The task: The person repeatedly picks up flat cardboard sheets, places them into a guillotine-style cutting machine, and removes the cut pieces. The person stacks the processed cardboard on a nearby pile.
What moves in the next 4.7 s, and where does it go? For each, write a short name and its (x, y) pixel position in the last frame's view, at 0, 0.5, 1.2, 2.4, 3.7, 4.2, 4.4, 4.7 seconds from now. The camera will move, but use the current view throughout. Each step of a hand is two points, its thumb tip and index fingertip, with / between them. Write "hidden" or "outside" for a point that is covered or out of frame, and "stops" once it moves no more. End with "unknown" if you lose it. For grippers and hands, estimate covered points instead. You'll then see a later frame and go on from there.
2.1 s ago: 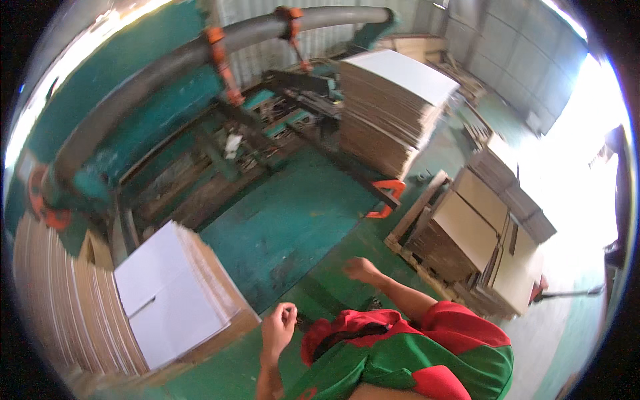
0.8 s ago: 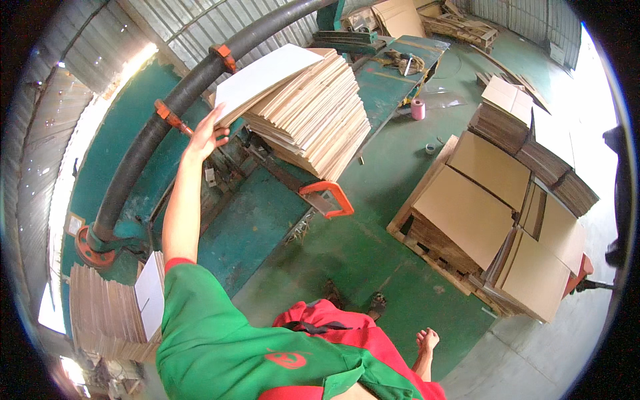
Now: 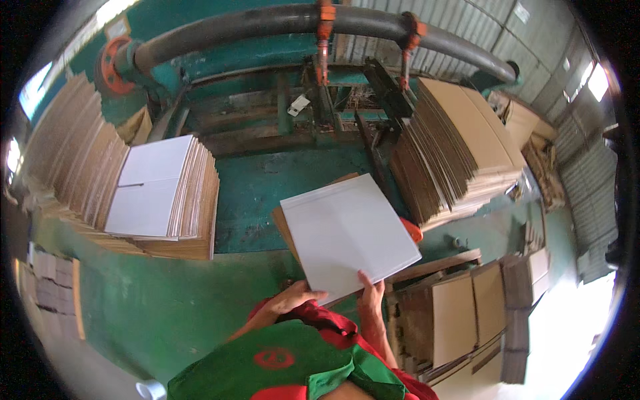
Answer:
white-faced cardboard sheet bundle: (346, 236) (302, 225) (314, 199) (287, 239) (319, 148) (330, 151) stops
left hand: (326, 293)/(327, 285) (262, 233)/(248, 209) (280, 237)/(265, 236) (264, 262)/(249, 259) (289, 182)/(277, 182) (307, 178)/(293, 181) stops
right hand: (361, 273)/(367, 263) (356, 247)/(360, 237) (348, 241)/(358, 237) (344, 272)/(349, 277) (354, 188)/(363, 189) (365, 187)/(357, 196) stops

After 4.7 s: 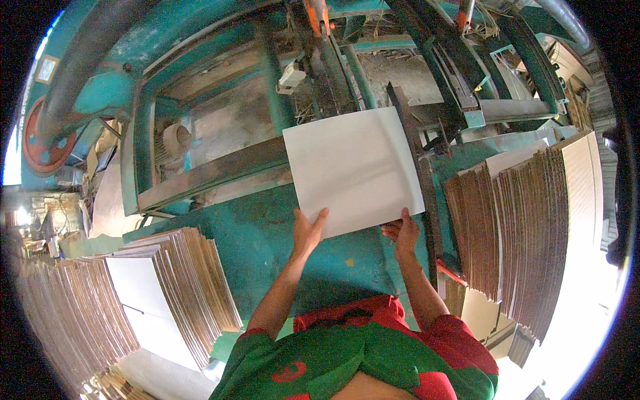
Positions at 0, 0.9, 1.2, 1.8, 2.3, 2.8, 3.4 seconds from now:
white-faced cardboard sheet bundle: (354, 172) (344, 132) (321, 222) (159, 346) (155, 328) (148, 322) (148, 322)
left hand: (326, 210)/(308, 206) (323, 163)/(300, 166) (316, 259)/(297, 254) (193, 357)/(202, 358) (244, 345)/(240, 335) outside (529, 346)/(552, 332)
right hand: (405, 209)/(392, 216) (406, 161)/(395, 168) (385, 228)/(385, 222) (185, 265)/(191, 255) (181, 294)/(191, 263) (239, 358)/(245, 359) (435, 362)/(428, 362)

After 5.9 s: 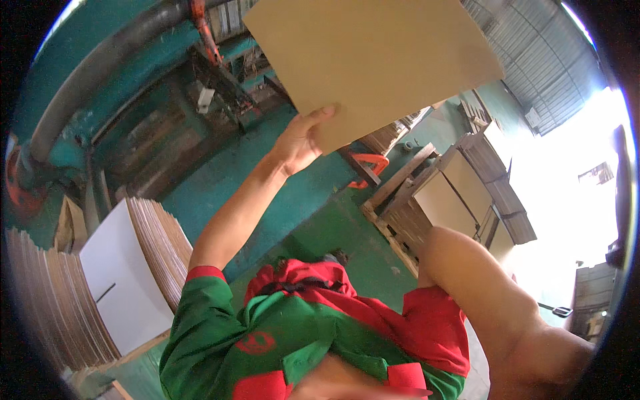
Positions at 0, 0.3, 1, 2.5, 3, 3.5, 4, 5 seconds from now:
brown cardboard sheet bundle: (370, 60) (301, 93) (274, 171) (261, 132) (261, 131) (243, 113) (256, 126) (134, 291)
left hand: (326, 110)/(340, 104) (259, 146)/(268, 142) (250, 212)/(236, 211) (248, 167)/(235, 176) (249, 166)/(236, 178) (227, 140)/(216, 150) (251, 160)/(233, 172) (162, 318)/(186, 330)

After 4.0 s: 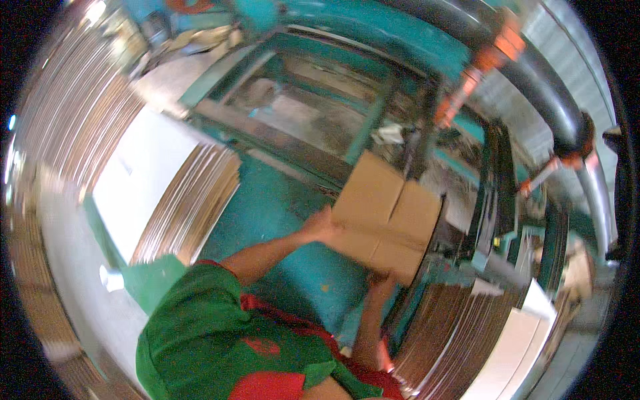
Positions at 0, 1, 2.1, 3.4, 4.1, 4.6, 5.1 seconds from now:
brown cardboard sheet bundle: (385, 218) (145, 193) (137, 175) stops
brown cardboard sheet bundle: (505, 358) (505, 358) (505, 358) (507, 354) (332, 314) (318, 289) (360, 267)
left hand: (345, 230)/(327, 212) (136, 231)/(145, 248) (239, 341)/(234, 335) (467, 368)/(490, 321) (244, 344)/(258, 340) (244, 322)/(255, 318) (290, 312)/(297, 298)
right hand: (395, 269)/(385, 265) (197, 241)/(200, 221) (270, 337)/(289, 327) (300, 391)/(298, 388) (314, 360)/(316, 354) (332, 360)/(324, 339) (368, 326)/(382, 313)

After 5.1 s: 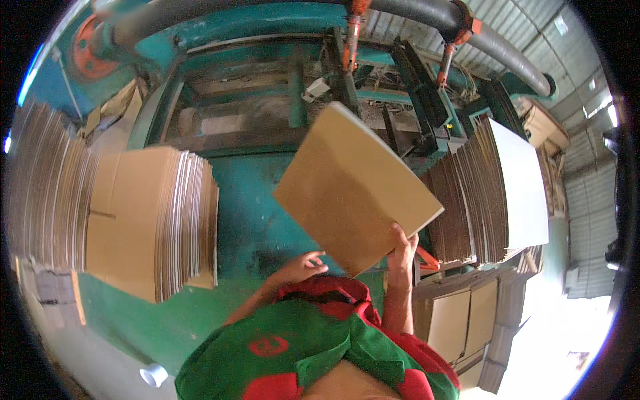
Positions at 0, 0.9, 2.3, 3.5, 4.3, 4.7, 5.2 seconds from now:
brown cardboard sheet bundle: (355, 190) (339, 185) (348, 132) (285, 177) (139, 231) (121, 232) (125, 213)
left hand: (324, 269)/(321, 256) (296, 185)/(282, 172) (320, 153)/(303, 131) (283, 240)/(269, 218) (170, 309)/(163, 296) (198, 313)/(195, 303) (132, 289)/(157, 295)
right hand: (394, 228)/(396, 214) (373, 201)/(375, 194) (377, 169)/(368, 175) (350, 212)/(346, 208) (198, 178)/(201, 167) (186, 197)/(206, 178) (373, 305)/(372, 307)

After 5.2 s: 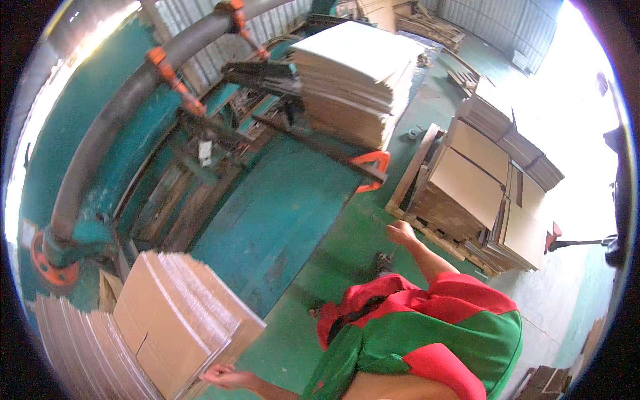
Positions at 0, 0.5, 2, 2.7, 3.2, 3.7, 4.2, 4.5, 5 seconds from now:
white-faced cardboard sheet bundle: (358, 48) (358, 48) (313, 210) (281, 181) (267, 163) (259, 164) (260, 167) (260, 161) (255, 158)
left hand: (202, 372)/(224, 364) (370, 98)/(344, 79) (259, 233)/(248, 232) (251, 213)/(233, 210) (254, 192)/(235, 200) (255, 200)/(240, 207) (255, 205)/(253, 218) (259, 198)/(249, 210) (257, 193)/(245, 204)
right hand: (386, 229)/(390, 232) (439, 271)/(437, 274) (388, 202)/(381, 205) (320, 160)/(316, 149) (306, 156)/(307, 144) (297, 160)/(301, 148) (310, 146)/(309, 156) (307, 154)/(305, 163) (295, 158)/(296, 169)

